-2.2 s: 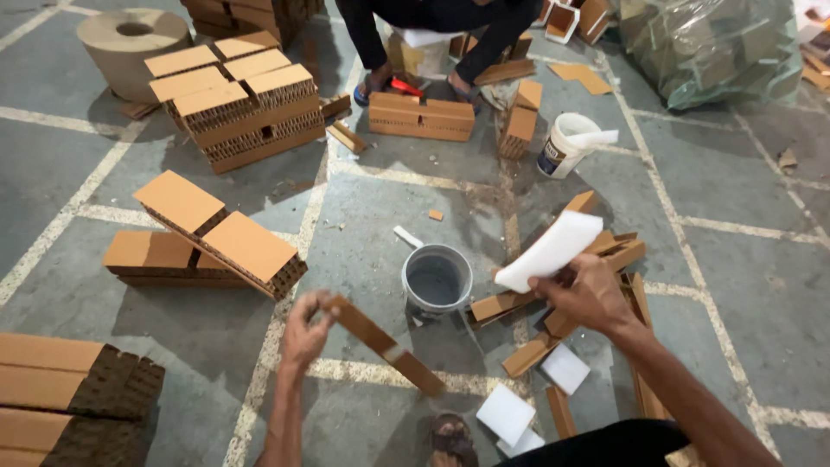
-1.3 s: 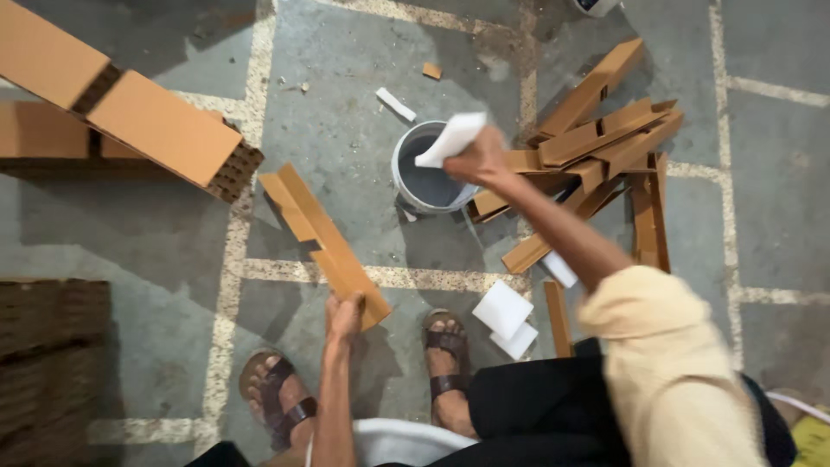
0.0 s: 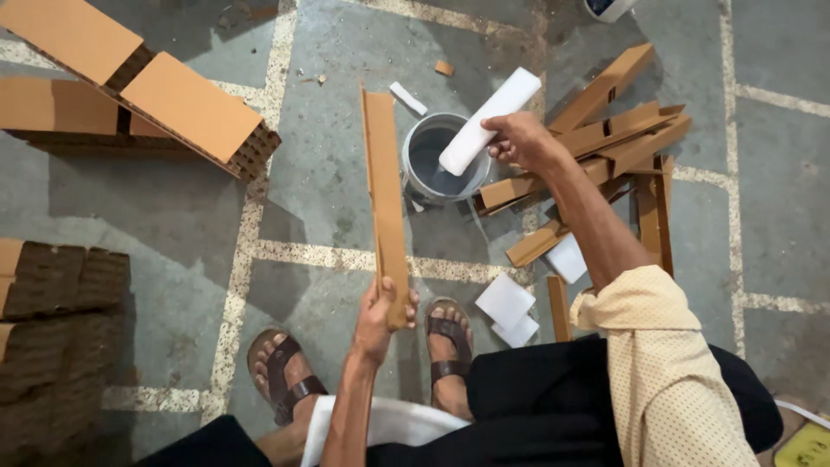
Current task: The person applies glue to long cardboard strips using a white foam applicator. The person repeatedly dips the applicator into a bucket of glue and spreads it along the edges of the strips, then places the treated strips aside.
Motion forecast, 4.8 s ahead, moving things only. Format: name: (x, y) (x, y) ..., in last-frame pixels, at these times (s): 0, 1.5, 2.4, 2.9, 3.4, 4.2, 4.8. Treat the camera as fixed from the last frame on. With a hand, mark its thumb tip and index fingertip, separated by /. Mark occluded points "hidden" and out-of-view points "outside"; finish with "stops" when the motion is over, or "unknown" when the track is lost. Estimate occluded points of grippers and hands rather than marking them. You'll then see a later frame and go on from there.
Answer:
white foam applicator: (490, 119) (565, 74) (527, 107) (511, 122) (479, 163) (429, 228) (383, 284)
notched cardboard angle strip: (385, 208) (437, 240) (445, 252) (439, 249) (427, 248) (389, 247) (355, 242)
left hand: (388, 279)/(403, 278) (406, 362)/(432, 328) (408, 374)/(437, 328) (406, 372)/(437, 328) (402, 366)/(431, 323) (387, 359)/(418, 317) (347, 321)/(386, 293)
right hand: (484, 123)/(482, 132) (517, 111)/(525, 102) (503, 135)/(491, 130) (484, 162)/(483, 163) (456, 200)/(454, 206) (439, 270)/(421, 265) (399, 321)/(384, 306)

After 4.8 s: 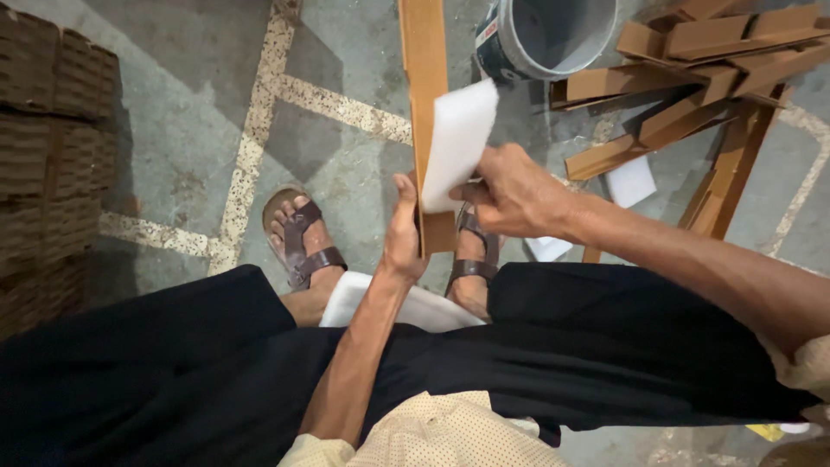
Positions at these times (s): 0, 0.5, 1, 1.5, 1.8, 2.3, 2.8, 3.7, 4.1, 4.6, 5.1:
white foam applicator: (458, 143) (453, 173) (495, 170) (482, 240) (523, 42) (515, 145) (497, 163) outside outside outside outside
notched cardboard angle strip: (427, 84) (397, 101) (390, 97) (401, 91) (418, 64) (437, 52) (469, 37) (503, 75) (506, 77) (516, 75) (520, 67)
left hand: (397, 179)/(442, 160) (397, 163)/(436, 150) (398, 157)/(420, 131) (411, 158)/(426, 127) (422, 148)/(440, 123) (432, 138)/(445, 106) (447, 135)/(463, 101) (459, 154)/(479, 120) (463, 153)/(482, 114) (471, 157)/(489, 118) (473, 154)/(489, 109)
right hand: (466, 191)/(451, 170) (459, 215)/(453, 202) (493, 219)/(469, 210) (480, 250)/(460, 232) (490, 80)/(475, 60) (513, 187)/(491, 174) (506, 186)/(489, 171) outside outside outside outside

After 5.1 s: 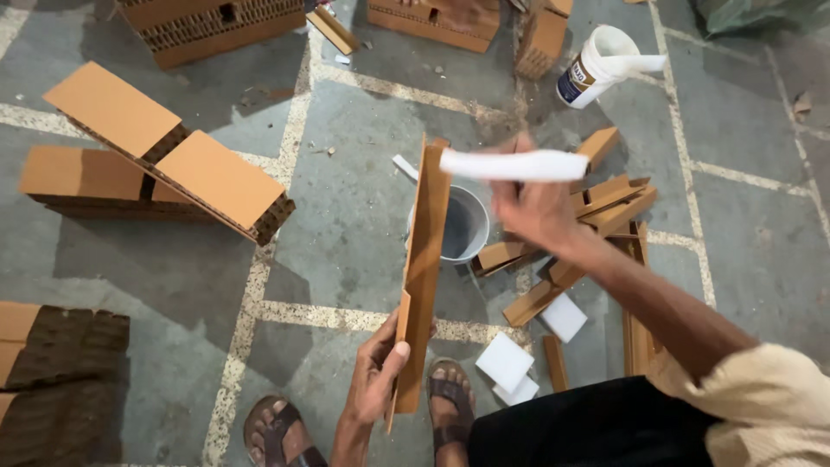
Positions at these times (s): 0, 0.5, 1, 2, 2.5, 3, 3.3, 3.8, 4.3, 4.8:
white foam applicator: (514, 165) (507, 176) (484, 224) (473, 197) (429, 218) (472, 213) (468, 237) (413, 253) (406, 266) (437, 225)
notched cardboard angle strip: (421, 279) (423, 279) (430, 279) (353, 305) (302, 293) (291, 264) (306, 228) (340, 238) (341, 240) (356, 239)
left hand: (405, 350)/(411, 310) (408, 350)/(411, 309) (415, 339)/(417, 303) (326, 317)/(365, 309) (220, 372)/(262, 316) (273, 291)/(217, 272) (304, 238)/(244, 209) (334, 244)/(299, 200) (334, 251)/(309, 225) (331, 240)/(315, 216)
right hand: (491, 174)/(489, 166) (482, 204)/(476, 186) (482, 258)/(467, 246) (464, 220)/(464, 205) (433, 235)/(437, 236) (463, 220)/(464, 227) (466, 234)/(465, 240) (399, 260)/(400, 260) (376, 263)/(375, 268) (405, 227)/(410, 219)

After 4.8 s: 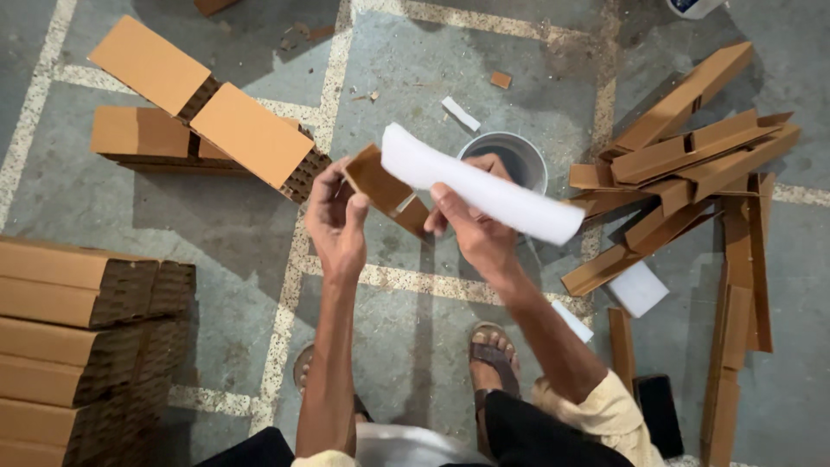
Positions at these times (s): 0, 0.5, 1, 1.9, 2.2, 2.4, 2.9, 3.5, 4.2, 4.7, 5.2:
white foam applicator: (480, 185) (442, 196) (462, 158) (497, 189) (506, 168) (506, 160) (512, 161) (397, 154) (409, 176) (395, 167) (407, 196)
notched cardboard angle strip: (390, 192) (410, 148) (417, 162) (407, 158) (411, 161) (415, 161) (411, 182) (407, 233) (402, 232) (411, 235) (411, 239)
left hand: (361, 194)/(346, 163) (389, 128)/(391, 104) (395, 124)/(396, 102) (379, 128)/(384, 104) (389, 129)/(391, 105) (388, 135)/(392, 110) (403, 215)/(409, 207) (399, 266)/(413, 276) (395, 269)/(406, 273) (406, 271)/(418, 275) (406, 273)/(416, 275)
right hand: (439, 188)/(449, 175) (429, 199)/(421, 171) (423, 156)/(425, 146) (459, 197)/(466, 187) (476, 173)/(479, 170) (477, 164)/(477, 158) (480, 166)/(483, 164) (404, 176)/(400, 163) (415, 203)/(413, 194) (415, 187)/(404, 170) (419, 216)/(412, 209)

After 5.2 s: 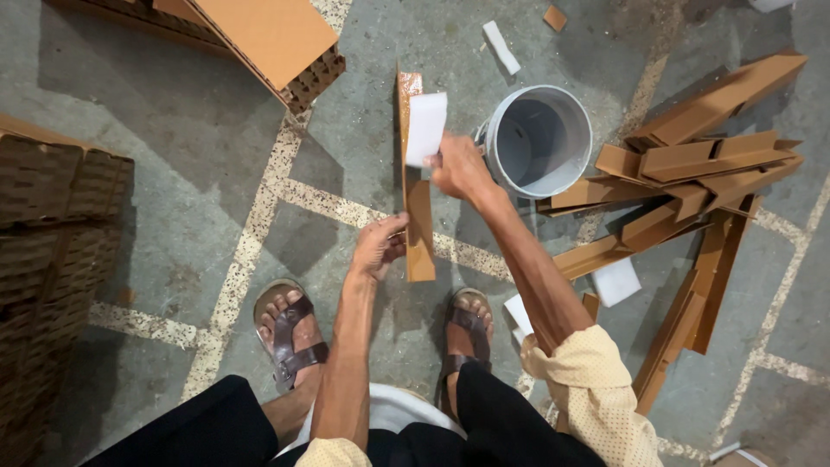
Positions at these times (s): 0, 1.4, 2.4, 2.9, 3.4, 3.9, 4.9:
white foam applicator: (425, 128) (516, 125) (460, 193) (480, 165) (447, 165) (441, 163) (498, 237)
notched cardboard angle strip: (415, 179) (419, 169) (423, 169) (426, 173) (425, 174) (422, 170) (411, 145)
left hand: (403, 217)/(410, 220) (403, 212)/(418, 214) (413, 209)/(423, 212) (417, 213)/(427, 218) (417, 213)/(426, 217) (415, 213)/(424, 217) (402, 184)/(414, 191)
right hand: (434, 156)/(427, 145) (514, 142)/(511, 128) (456, 210)/(450, 194) (457, 173)/(457, 164) (447, 178)/(433, 169) (447, 182)/(439, 176) (487, 266)/(475, 261)

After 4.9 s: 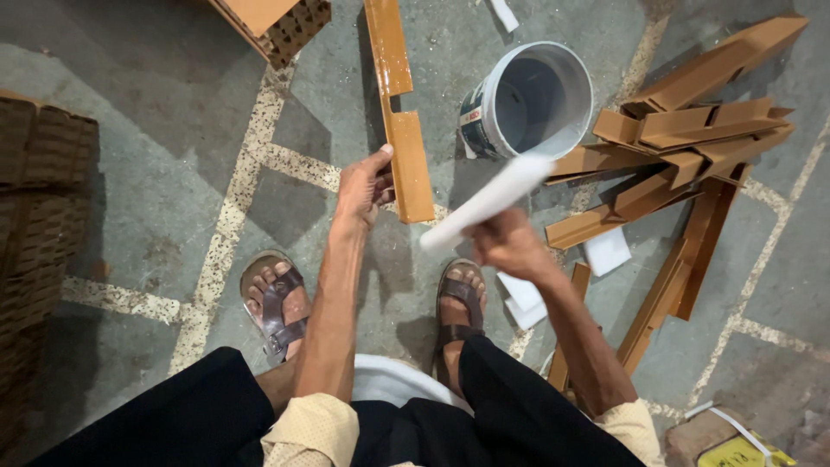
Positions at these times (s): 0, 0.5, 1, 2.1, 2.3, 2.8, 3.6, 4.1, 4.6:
white foam applicator: (488, 202) (481, 155) (461, 176) (548, 207) (550, 215) (658, 244) (688, 258) (683, 188) (610, 125)
notched cardboard angle strip: (397, 104) (395, 105) (392, 102) (405, 45) outside outside stops
notched cardboard angle strip: (612, 213) (612, 213) (612, 213) (612, 213) (612, 213) (612, 213) (611, 188) (563, 157) (550, 124)
left hand: (387, 147)/(400, 156) (384, 147)/(395, 158) (384, 145)/(395, 154) (391, 98)/(384, 62) outside (431, 132)/(445, 163) (531, 191)/(529, 187) (523, 152)/(537, 103) (517, 152)/(517, 139)
right hand: (476, 233)/(464, 228) (460, 190)/(455, 184) (453, 209)/(445, 200) (517, 229)/(512, 231) (524, 233)/(516, 234) (626, 242)/(619, 240) (664, 253)/(651, 257) (627, 173)/(637, 171) (587, 116)/(591, 91)

